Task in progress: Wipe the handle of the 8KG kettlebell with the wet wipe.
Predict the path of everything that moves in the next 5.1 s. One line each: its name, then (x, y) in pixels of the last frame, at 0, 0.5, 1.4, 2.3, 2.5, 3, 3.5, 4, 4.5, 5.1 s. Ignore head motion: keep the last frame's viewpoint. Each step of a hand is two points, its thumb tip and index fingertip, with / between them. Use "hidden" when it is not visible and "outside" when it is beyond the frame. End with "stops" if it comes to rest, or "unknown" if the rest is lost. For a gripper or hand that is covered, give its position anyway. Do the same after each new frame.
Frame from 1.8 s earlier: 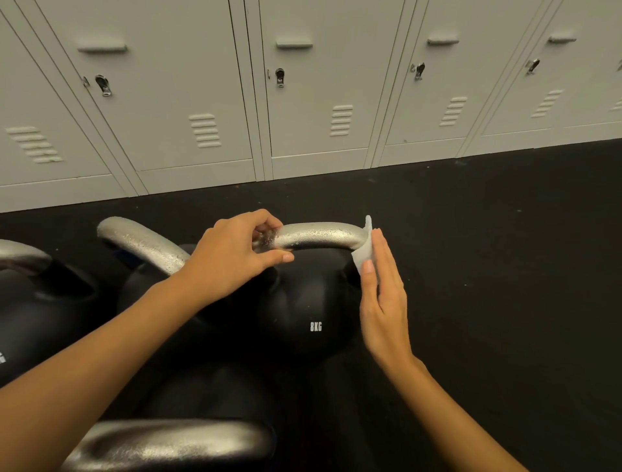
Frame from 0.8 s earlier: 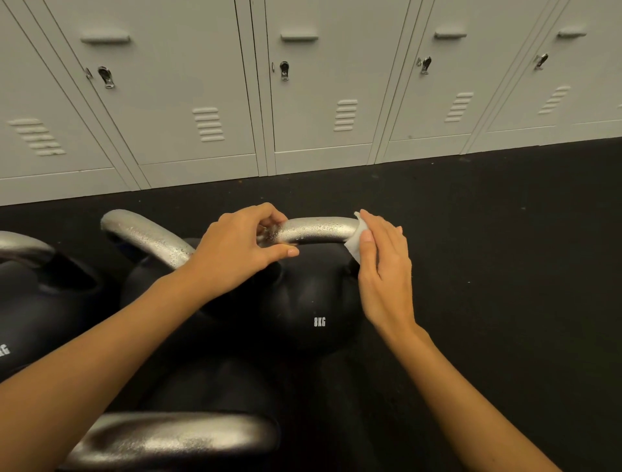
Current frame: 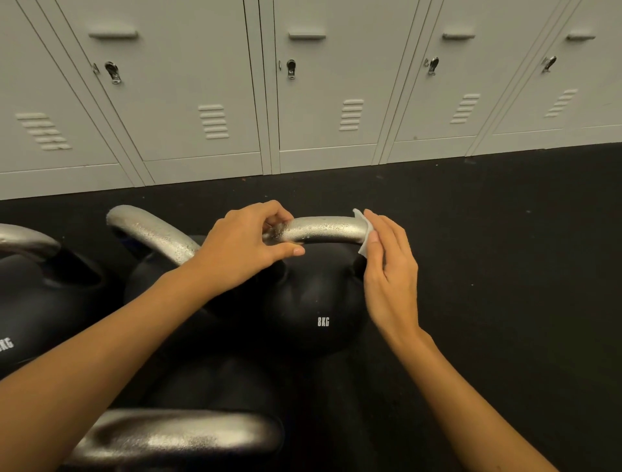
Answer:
white wet wipe: (364, 234) (358, 223) (333, 218) (344, 231) (332, 230) (342, 228) (351, 251) (383, 261) (384, 248) (314, 215)
left hand: (305, 249)/(296, 223) (305, 248)/(295, 223) (304, 250)/(295, 224) (306, 249)/(296, 224) (305, 249)/(296, 222) (306, 248)/(295, 222) (325, 254)/(314, 192) (303, 251)/(290, 221) stops
right hand: (374, 236)/(368, 211) (364, 218)/(340, 218) (344, 216)/(325, 212) (351, 231)/(342, 212) (339, 249)/(328, 224) (353, 251)/(346, 222) (374, 208)/(349, 234) (383, 245)/(358, 240) (393, 246)/(370, 224) (326, 212)/(307, 219)

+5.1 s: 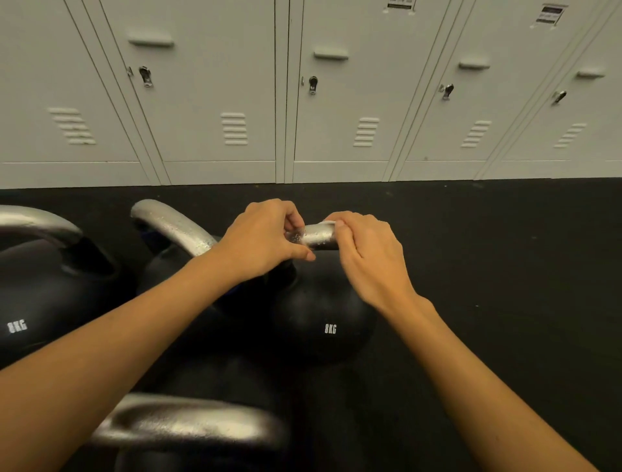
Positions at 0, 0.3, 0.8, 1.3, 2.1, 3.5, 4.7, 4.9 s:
white wet wipe: (330, 223) (319, 225) (343, 224) (354, 236) (351, 258) (373, 242) (318, 257) (304, 257)
left hand: (319, 257)/(305, 229) (320, 258)/(306, 230) (319, 258)/(305, 232) (318, 257)/(306, 230) (317, 259)/(306, 230) (318, 257)/(307, 230) (294, 257)/(285, 231) (293, 256)/(283, 232)
right hand: (343, 220)/(323, 226) (334, 232)/(318, 220) (359, 230)/(340, 219) (365, 230)/(343, 218) (350, 219)/(352, 226) (373, 265)/(380, 231) (329, 223)/(328, 230) (301, 216)/(307, 241)

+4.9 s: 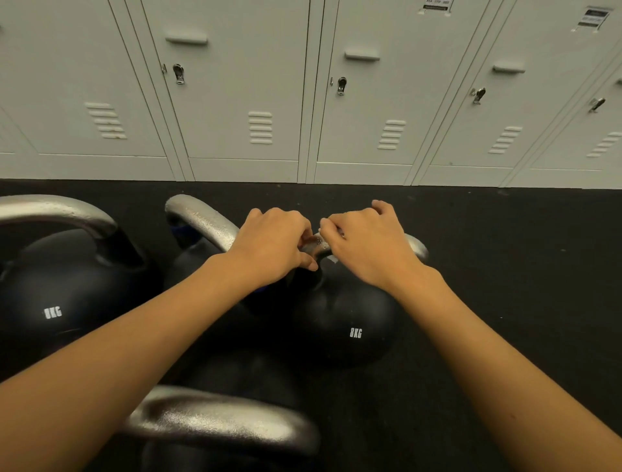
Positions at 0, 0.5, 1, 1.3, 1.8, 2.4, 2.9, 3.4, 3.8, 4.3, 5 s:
white wet wipe: (333, 259) (330, 236) (365, 240) (365, 235) (318, 236) (310, 224) (323, 236) (359, 238) (316, 251) (325, 247) (331, 228)
left hand: (322, 257)/(312, 232) (321, 259)/(313, 234) (359, 216)/(352, 189) (368, 232)/(361, 217) (314, 231)/(327, 255) (316, 220)/(306, 238) (316, 224)/(317, 239) (352, 247)/(350, 198) (322, 260)/(304, 245) (332, 256)/(321, 228) (338, 200)/(343, 227)
right hand: (333, 217)/(337, 242) (330, 223)/(321, 233) (393, 217)/(377, 197) (384, 213)/(376, 212) (381, 219)/(372, 219) (381, 221)/(369, 223) stops

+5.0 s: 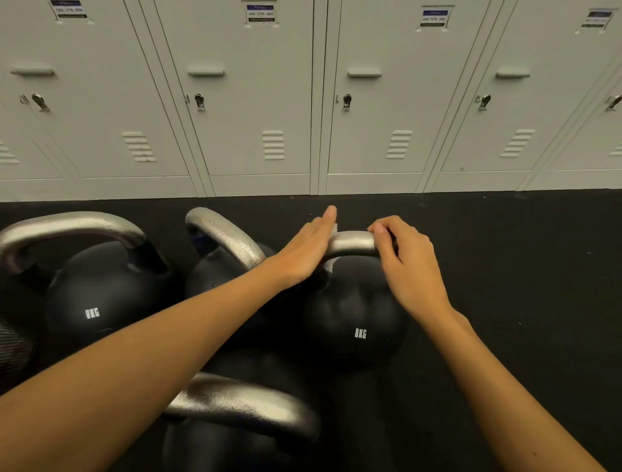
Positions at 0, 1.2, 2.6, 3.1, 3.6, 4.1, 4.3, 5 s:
white wet wipe: (332, 234) (323, 237) (399, 244) (374, 245) (427, 265) (401, 265) (398, 276) (427, 289)
left hand: (337, 207)/(345, 232) (316, 210)/(324, 229) (333, 250)/(339, 225) (331, 241)/(338, 229) (332, 242)/(341, 229) (332, 239)/(339, 229) (332, 241)/(340, 231) (336, 244)/(339, 232)
right hand: (378, 227)/(368, 232) (379, 228)/(367, 233) (408, 237)/(386, 233) (385, 235)/(371, 230) (426, 247)/(400, 267) (406, 222)/(385, 246) (416, 241)/(388, 269) (426, 293)/(426, 271)

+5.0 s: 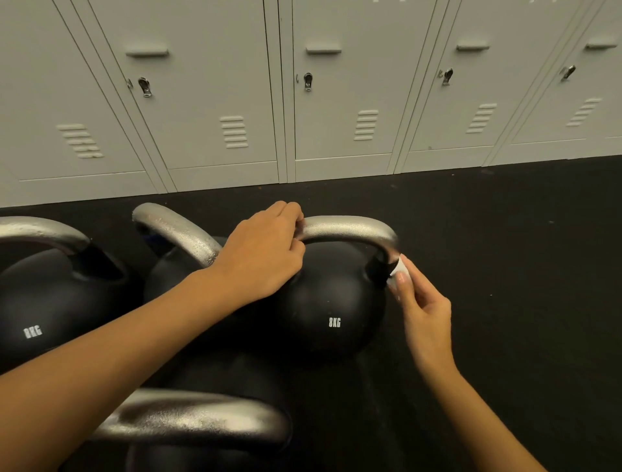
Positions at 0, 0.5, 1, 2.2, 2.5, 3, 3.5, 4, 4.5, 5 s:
white wet wipe: (398, 271) (367, 264) (368, 275) (361, 261) (363, 265) (373, 266) (373, 263) (367, 229) (386, 235) (395, 242)
left hand: (300, 231)/(303, 218) (301, 235)/(306, 219) (303, 238)/(305, 218) (304, 242)/(303, 220) stops
right hand: (398, 275)/(397, 253) (360, 285)/(354, 263) (345, 307)/(355, 274) (355, 292)/(364, 262) (357, 302)/(367, 267) (414, 280)/(372, 253) (411, 260)/(368, 245) (373, 238)/(375, 201) (378, 248)/(393, 212) (387, 250)/(383, 226)

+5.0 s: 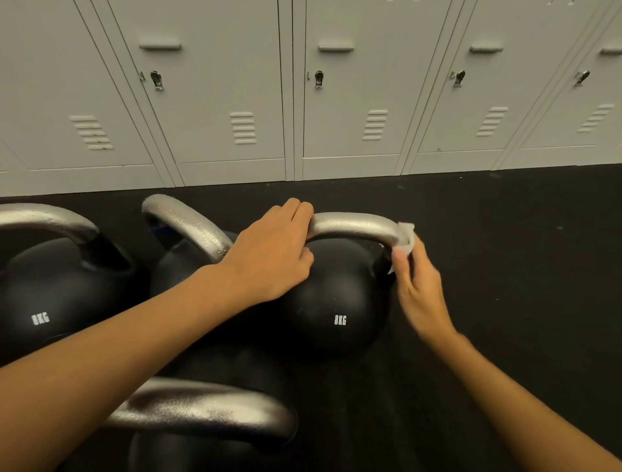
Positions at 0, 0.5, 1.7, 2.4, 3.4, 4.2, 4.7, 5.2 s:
white wet wipe: (403, 241) (355, 246) (359, 226) (356, 217) (290, 263) (301, 259) (296, 266) (299, 268)
left hand: (315, 238)/(314, 215) (309, 243)/(312, 215) (329, 204)/(342, 181) (352, 219)/(356, 192) (280, 197)/(297, 234) (302, 256)/(300, 254) (277, 227)/(282, 224) (289, 230)/(310, 218)
right hand: (396, 249)/(392, 225) (323, 175)/(331, 219) (357, 233)/(351, 205) (360, 220)/(369, 180) (373, 209)/(356, 202) (309, 248)/(314, 242) (290, 297)/(295, 242) (281, 291)/(298, 248)

